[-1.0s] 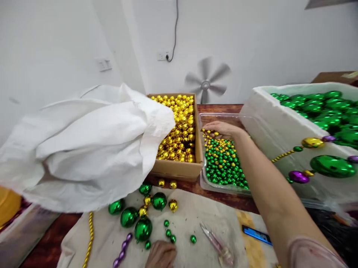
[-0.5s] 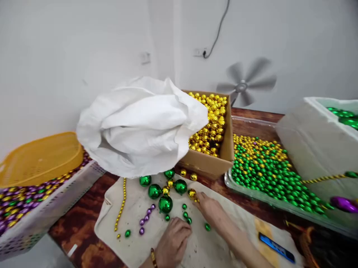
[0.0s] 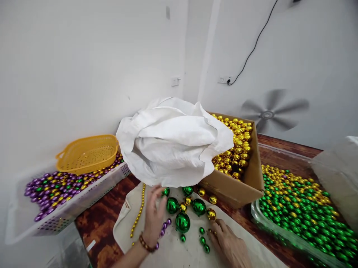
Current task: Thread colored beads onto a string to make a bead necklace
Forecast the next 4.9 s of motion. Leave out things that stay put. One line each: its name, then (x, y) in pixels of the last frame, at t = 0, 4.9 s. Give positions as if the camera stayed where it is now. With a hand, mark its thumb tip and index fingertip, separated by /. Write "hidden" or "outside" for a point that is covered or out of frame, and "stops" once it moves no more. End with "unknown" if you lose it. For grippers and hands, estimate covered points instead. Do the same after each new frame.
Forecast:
left hand: (165, 202)/(168, 194) (162, 171)/(162, 164)
right hand: (211, 229)/(209, 229) (166, 177)/(166, 174)

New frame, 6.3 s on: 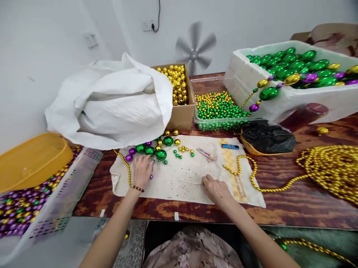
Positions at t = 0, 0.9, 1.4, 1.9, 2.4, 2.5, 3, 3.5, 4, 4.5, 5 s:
long beading needle: (193, 183) (220, 173) (208, 182) (189, 190) (187, 193) (187, 193) (183, 190) (181, 179) (181, 180) (188, 172) (191, 174)
small green bead: hidden hidden hidden (171, 166) (170, 169) (170, 169) (166, 169) (187, 188) (187, 190) (190, 182) (196, 186)
medium purple bead: (129, 158) (129, 158) (129, 158) (129, 158) (129, 158) (129, 158) (129, 158) (129, 158) (130, 160) (177, 171) (178, 174)
left hand: (151, 161)/(151, 156) (173, 163)/(172, 156) (181, 159)/(183, 158) (171, 166)/(172, 163) (169, 169)/(170, 166) (169, 169)/(170, 167) (166, 169)/(167, 166) (130, 158)/(126, 156) (134, 160)/(130, 155) (176, 172)/(175, 164) (180, 178)/(179, 169)
right hand: (209, 184)/(204, 184) (223, 189)/(219, 187) (218, 201)/(214, 200) (200, 205)/(196, 208) (196, 205)/(191, 207) (196, 205)/(192, 207) (191, 202)/(188, 205) (189, 193)/(187, 195) (189, 195)/(188, 197) (192, 185)/(190, 189) (198, 190)/(196, 193)

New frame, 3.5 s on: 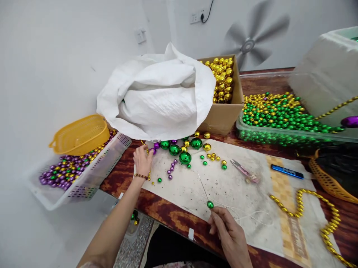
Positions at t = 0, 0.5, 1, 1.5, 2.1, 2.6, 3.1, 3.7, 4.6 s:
long beading needle: (204, 191) (204, 192) (217, 188) (221, 190) (203, 199) (204, 197) (206, 197) (223, 188) (215, 190)
small green bead: (210, 205) (210, 207) (219, 202) (225, 209) (210, 215) (210, 213) (207, 206) (227, 209) (223, 213)
medium purple bead: (153, 151) (153, 153) (204, 182) (205, 187) (197, 172) (200, 174) (207, 184) (225, 198) (217, 199)
left hand: (153, 151)/(150, 148) (156, 154)/(154, 148) (202, 183)/(202, 172) (206, 193)/(207, 182) (197, 175)/(195, 162) (200, 179)/(199, 165) (208, 190)/(207, 174) (212, 161)/(215, 162) (209, 164)/(211, 160)
right hand: (212, 214)/(209, 214) (212, 215)/(209, 217) (221, 207)/(216, 209) (228, 216)/(222, 218) (214, 221)/(210, 228) (213, 220)/(209, 226) (210, 211)/(205, 215) (230, 216)/(224, 218) (229, 223)/(222, 225)

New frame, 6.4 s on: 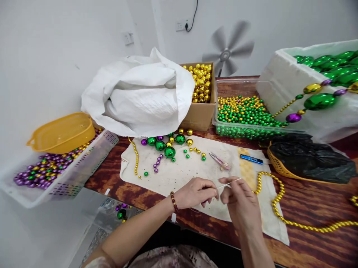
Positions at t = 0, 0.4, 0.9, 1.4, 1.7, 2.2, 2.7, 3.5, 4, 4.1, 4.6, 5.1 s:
long beading needle: (230, 183) (239, 179) (260, 185) (310, 185) (279, 183) (229, 183) (203, 179) (210, 174) (188, 184) stops
large green bead: (169, 152) (169, 152) (169, 152) (169, 152) (169, 152) (177, 159) (188, 176) (192, 179) (179, 157) (178, 157) (182, 160) (185, 164)
left hand: (217, 194)/(218, 202) (182, 187)/(180, 191) (155, 176)/(156, 178) (148, 173)/(149, 171) (168, 157)/(165, 150) (180, 165)/(175, 149) (189, 184)/(187, 164) (193, 188)/(195, 171) (178, 162)/(177, 147) (178, 161)/(177, 145) (180, 165)/(180, 148) (184, 171)/(184, 153)
right hand: (230, 181)/(228, 182) (234, 181)/(230, 180) (260, 191)/(255, 196) (296, 199)/(294, 198) (277, 205)/(272, 199) (229, 206)/(223, 200) (205, 197)/(202, 198) (209, 192)/(205, 191) (193, 201)/(188, 201) (192, 201)/(187, 201) (191, 200)/(187, 201) (190, 198)/(187, 199)

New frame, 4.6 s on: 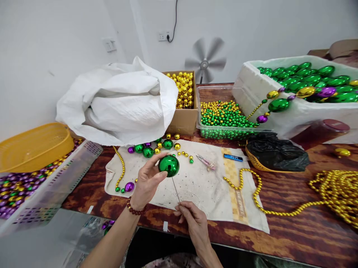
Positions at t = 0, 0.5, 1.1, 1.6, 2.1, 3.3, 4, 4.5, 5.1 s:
large green bead: (169, 166) (172, 170) (175, 176) (173, 176) (173, 176) (173, 178) (170, 176) (163, 167) (167, 169)
left hand: (167, 171)/(165, 154) (171, 177)/(170, 159) (174, 184)/(172, 165) (172, 183)/(171, 164) (173, 183)/(171, 163) (171, 184)/(170, 164) (170, 182)/(168, 164) (161, 170)/(161, 153) (164, 173)/(165, 155)
right hand: (181, 206)/(177, 206) (180, 203)/(177, 204) (179, 200)/(174, 201) (179, 201)/(174, 202) (179, 205)/(175, 204) (179, 205)/(174, 206) (177, 204)/(172, 204) (177, 211)/(173, 214) (177, 212)/(172, 214)

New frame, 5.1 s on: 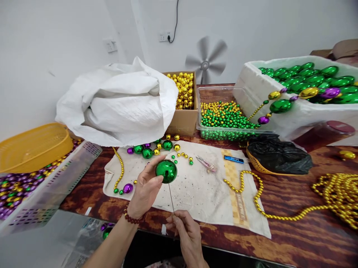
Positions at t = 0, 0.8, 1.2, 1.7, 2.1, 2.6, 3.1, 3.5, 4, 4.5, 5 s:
long beading needle: (171, 199) (173, 201) (170, 198) (170, 198) (171, 198) (171, 200) (170, 198) (168, 194) (169, 194) (171, 194) (200, 167)
large green bead: (166, 171) (170, 183) (162, 171) (163, 170) (167, 179) (166, 177) (162, 168) (160, 165) (161, 167) (167, 178) (198, 179)
left hand: (162, 176)/(164, 157) (168, 191)/(169, 168) (159, 172)/(159, 160) (161, 167)/(162, 157) (165, 179)/(165, 165) (163, 180)/(161, 168) (158, 167)/(157, 159) (154, 163)/(155, 154) (155, 167)/(157, 154) (164, 184)/(164, 165) (170, 165)/(173, 161)
right hand: (175, 215)/(171, 217) (175, 212)/(171, 212) (175, 215)/(170, 217) (174, 217)/(170, 219) (174, 209)/(169, 211) (175, 213)/(170, 215) (175, 217)/(170, 219) (174, 213)/(169, 214) (174, 211)/(169, 212) (173, 200)/(168, 202) (198, 191)/(195, 196)

